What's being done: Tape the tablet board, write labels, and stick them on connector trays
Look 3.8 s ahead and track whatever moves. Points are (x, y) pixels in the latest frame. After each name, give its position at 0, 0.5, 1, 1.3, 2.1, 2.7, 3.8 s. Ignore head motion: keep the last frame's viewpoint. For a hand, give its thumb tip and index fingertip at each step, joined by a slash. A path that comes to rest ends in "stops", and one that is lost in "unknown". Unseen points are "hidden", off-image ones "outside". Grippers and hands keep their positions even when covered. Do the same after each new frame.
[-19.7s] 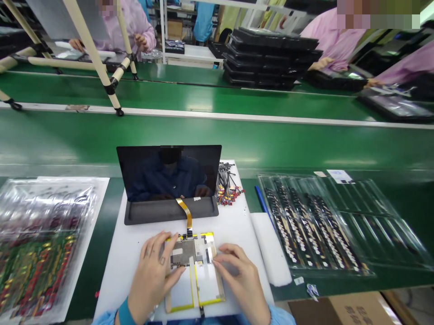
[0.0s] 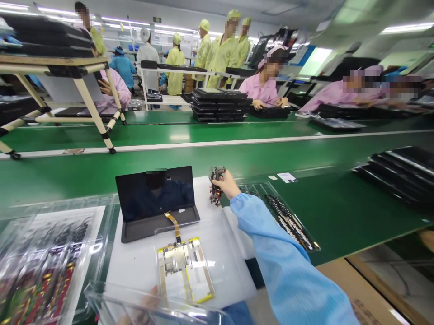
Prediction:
bunch of black flex cables with red connectors: (217, 186) (230, 239) (193, 270) (193, 273) (193, 285) (187, 302) outside
clear plastic tray: hidden hidden (199, 276) (199, 278) (203, 297) (198, 320) outside
clear plastic tray cover: hidden hidden outside outside (202, 310) (199, 323) outside
right hand: (207, 176)/(209, 174) (217, 222)/(220, 203) (200, 280)/(199, 243) (205, 283)/(194, 261) (260, 306)/(249, 301) outside/(234, 308) (105, 299)/(119, 264)

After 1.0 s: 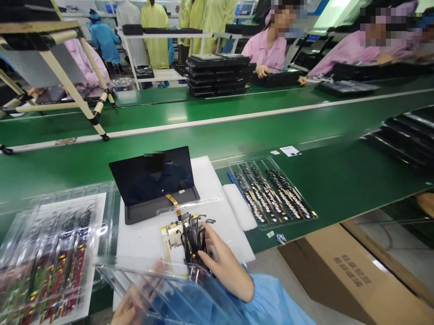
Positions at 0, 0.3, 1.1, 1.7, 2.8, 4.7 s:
bunch of black flex cables with red connectors: (195, 244) (195, 247) (195, 256) (190, 270) (60, 303) outside
clear plastic tray: (200, 248) (200, 250) (204, 265) (200, 285) outside outside
clear plastic tray cover: (166, 293) (169, 299) (203, 275) (200, 289) outside outside
left hand: (132, 308)/(154, 270) (135, 305)/(154, 271) (154, 284)/(159, 283) (162, 276)/(148, 248) outside/(30, 317) unknown
right hand: (201, 252)/(199, 220) (206, 253)/(195, 236) (256, 269)/(246, 264) (240, 287)/(233, 271) (111, 275)/(123, 244) outside/(31, 207)

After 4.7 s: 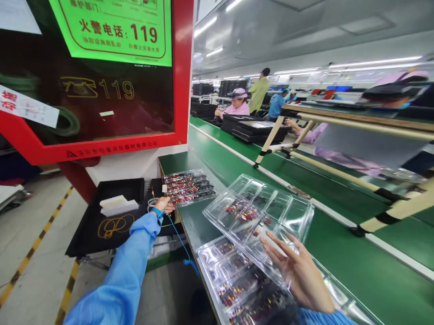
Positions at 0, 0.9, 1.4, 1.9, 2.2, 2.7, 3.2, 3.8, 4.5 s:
bunch of black flex cables with red connectors: (245, 215) (233, 194) hidden hidden hidden hidden hidden hidden hidden
clear plastic tray: (259, 221) (246, 195) (227, 201) (210, 207) (210, 207) (210, 207) hidden hidden hidden
clear plastic tray cover: (259, 221) (245, 195) (226, 201) (209, 206) (209, 206) hidden hidden hidden hidden
labeled clear tray of red connectors: hidden (158, 190) (161, 191) (175, 188) (194, 185) (204, 197) (204, 200) (205, 203) (204, 203)
right hand: (274, 236)/(285, 232) (246, 206)/(256, 200) unknown

